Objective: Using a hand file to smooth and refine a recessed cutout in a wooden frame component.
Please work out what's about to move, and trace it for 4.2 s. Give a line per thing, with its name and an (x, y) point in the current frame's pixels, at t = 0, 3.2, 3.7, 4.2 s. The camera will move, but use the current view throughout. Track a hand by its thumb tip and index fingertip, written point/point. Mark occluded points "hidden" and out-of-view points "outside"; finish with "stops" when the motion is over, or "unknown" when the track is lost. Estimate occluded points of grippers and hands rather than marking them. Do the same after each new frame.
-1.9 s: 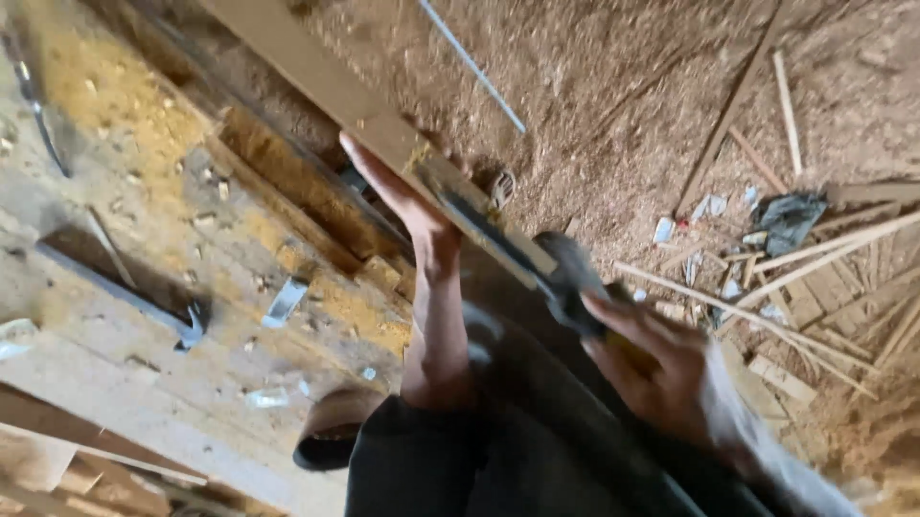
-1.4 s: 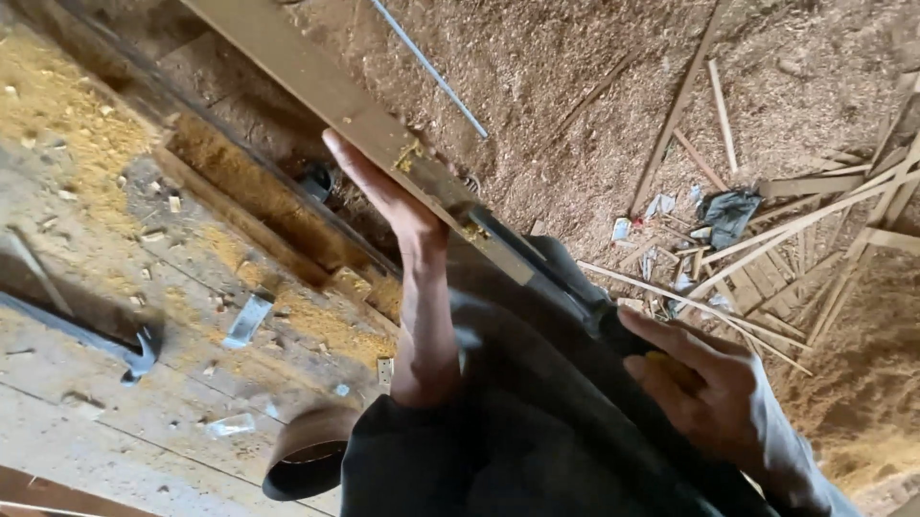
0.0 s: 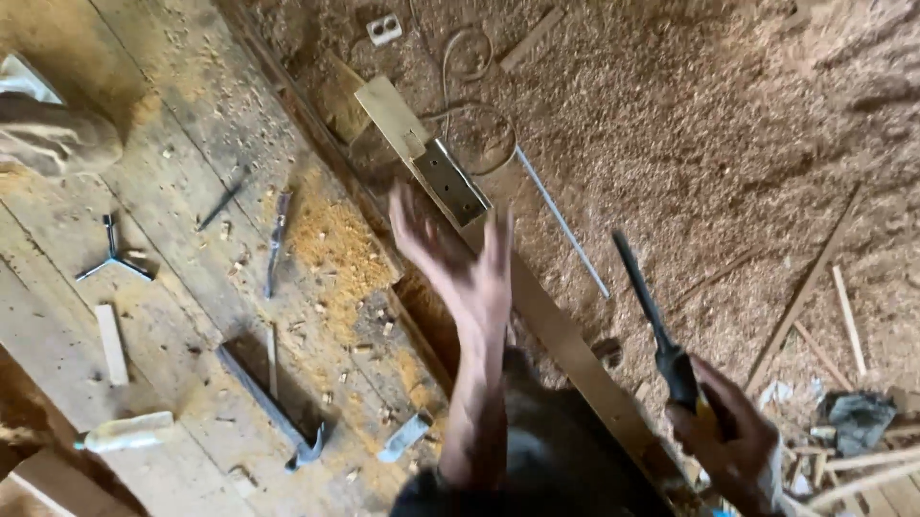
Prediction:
hand file with black and yellow handle: (667, 353) outside outside outside
wooden frame: (539, 309) hidden hidden (516, 295)
right hand: (674, 411)/(699, 356) outside outside outside

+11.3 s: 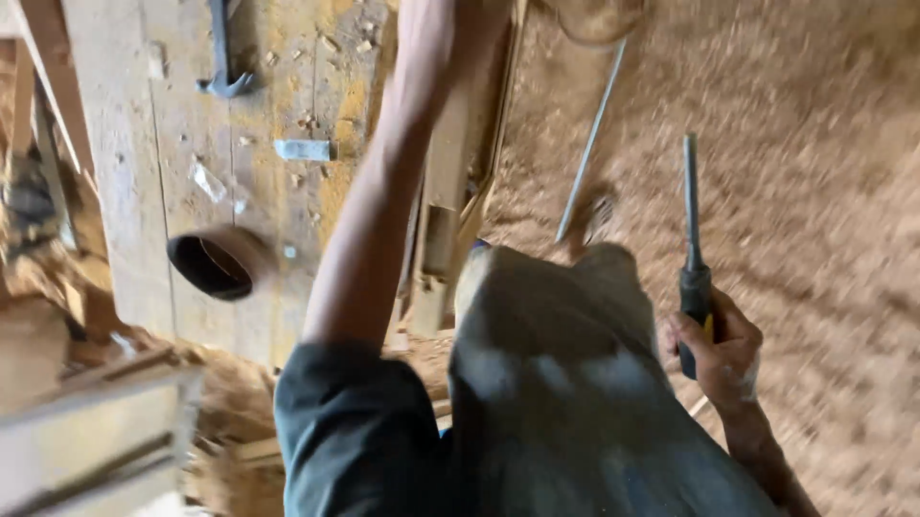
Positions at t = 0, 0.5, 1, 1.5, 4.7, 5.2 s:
hand file with black and yellow handle: (694, 266) (707, 123) (564, 111) (509, 94) (448, 124) (436, 124)
wooden frame: (453, 158) (482, 13) (497, 18) (481, 88) hidden hidden
left hand: outside/(476, 64) (455, 225)/(448, 191) (435, 247)/(436, 249) (438, 331)/(426, 291) unknown
right hand: (677, 310)/(682, 302) (695, 190)/(691, 155) (631, 139)/(585, 107) (568, 15)/(507, 51) (473, 68)/(432, 98) (460, 47)/(419, 84)

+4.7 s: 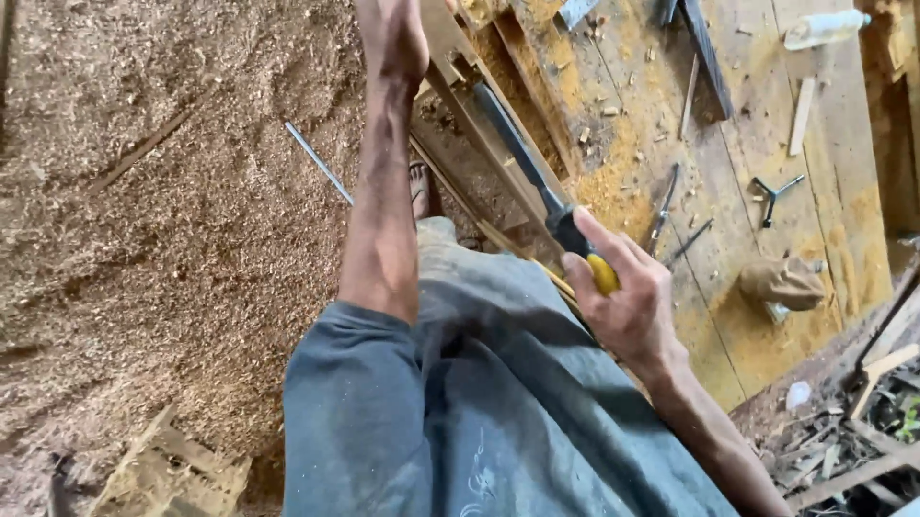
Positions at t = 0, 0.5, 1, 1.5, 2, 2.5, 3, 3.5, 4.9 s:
hand file with black and yellow handle: (549, 201) (558, 193) (559, 187) (568, 209) (558, 218) (564, 230) (666, 293) (670, 295) (707, 380)
wooden frame: hidden hidden (520, 177) (522, 178) (510, 180) (519, 189) (571, 240) (555, 219) (585, 307)
right hand: (567, 253)/(579, 209) (589, 259)/(596, 209) (592, 246)/(593, 198) (587, 260)/(593, 213) (577, 272)/(587, 220) (578, 277)/(589, 225) (661, 341)/(685, 304) (669, 346)/(683, 302) (665, 402)/(703, 388)

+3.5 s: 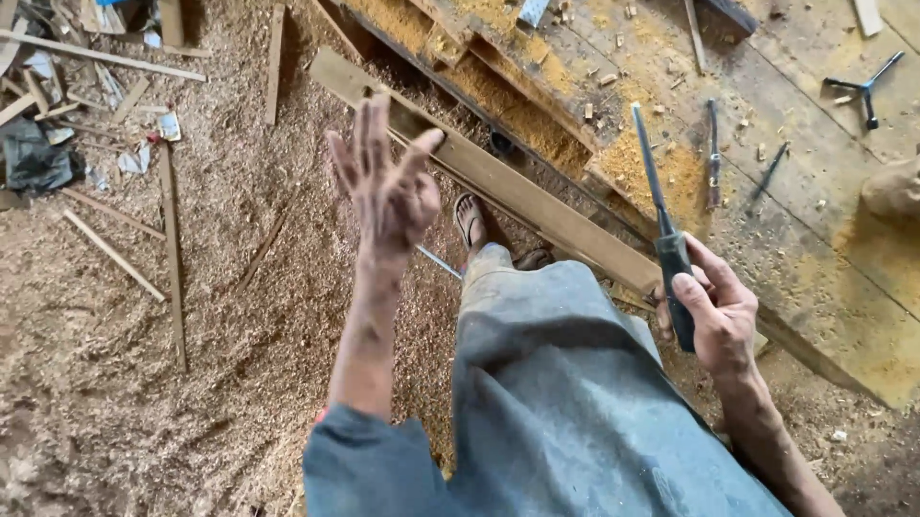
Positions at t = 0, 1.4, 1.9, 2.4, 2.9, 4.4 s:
hand file with black and yellow handle: (666, 234) (781, 321) (753, 370) (821, 317) (783, 353) (769, 334)
wooden frame: (525, 198) (577, 270) (569, 273) (565, 227) (571, 222) (597, 221)
metal hinge: hidden (659, 208) (628, 117) (636, 74) stops
left hand: (399, 161)/(411, 120) (652, 223)/(660, 212) (628, 118)/(625, 95) (668, 180)/(661, 146) (591, 197)/(529, 190) (580, 178)/(514, 170)
right hand: (679, 285)/(687, 237) (731, 357)/(781, 333) (711, 388)/(742, 382) (769, 337)/(806, 332) (834, 408)/(830, 365) (820, 382)/(812, 342)

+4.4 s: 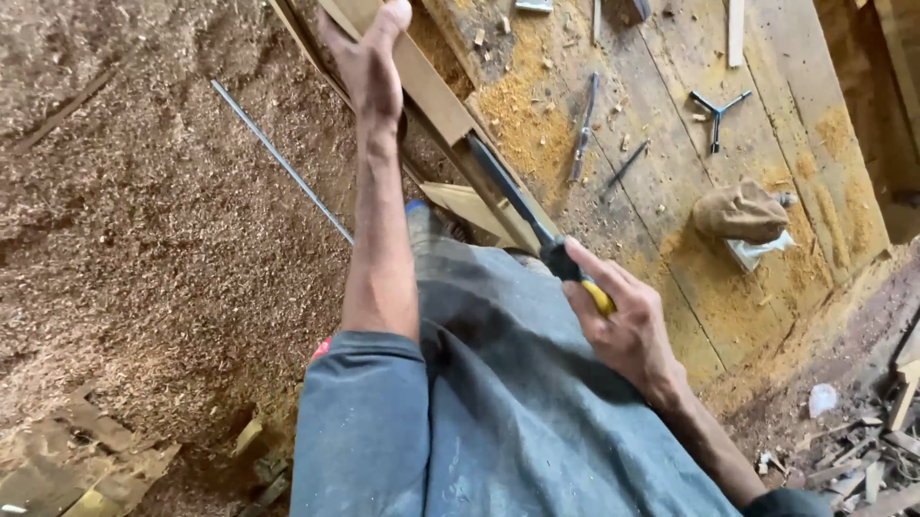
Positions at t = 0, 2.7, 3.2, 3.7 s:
hand file with black and yellow handle: (543, 234) (529, 239) (533, 240) (621, 255)
right hand: (575, 293)/(577, 246) (557, 297)/(558, 254) (565, 297)/(568, 250) (629, 316)/(643, 268)

